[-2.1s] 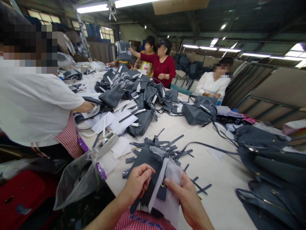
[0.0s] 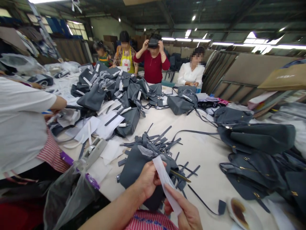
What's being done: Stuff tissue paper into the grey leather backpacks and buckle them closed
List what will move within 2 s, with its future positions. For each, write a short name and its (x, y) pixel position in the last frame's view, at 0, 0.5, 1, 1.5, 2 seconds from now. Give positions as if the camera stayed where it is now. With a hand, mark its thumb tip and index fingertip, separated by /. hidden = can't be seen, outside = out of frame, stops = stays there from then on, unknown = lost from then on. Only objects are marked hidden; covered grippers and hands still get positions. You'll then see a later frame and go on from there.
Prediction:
white tissue paper sheet: (166, 183) (151, 184) (144, 187) (144, 186) (147, 173)
left hand: (163, 162)/(163, 165) (153, 170)/(152, 171) (145, 169)/(142, 169) (141, 174)/(149, 170) (147, 173)/(150, 174)
right hand: (170, 199)/(166, 188) (158, 202)/(155, 181) (148, 168)/(150, 174) (149, 170)/(151, 177) (149, 171)/(151, 175)

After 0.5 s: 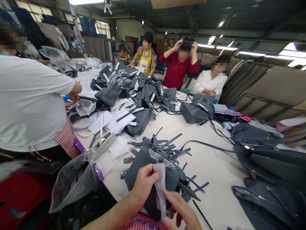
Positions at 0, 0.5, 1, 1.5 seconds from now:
white tissue paper sheet: (160, 188) (152, 189) (153, 188) (156, 175)
left hand: (163, 175)/(162, 175) (155, 171)/(151, 170) (151, 176)/(160, 173) (157, 176)/(160, 177)
right hand: (166, 208)/(164, 185) (159, 172)/(159, 177) (159, 173)/(160, 180) (159, 174)/(161, 179)

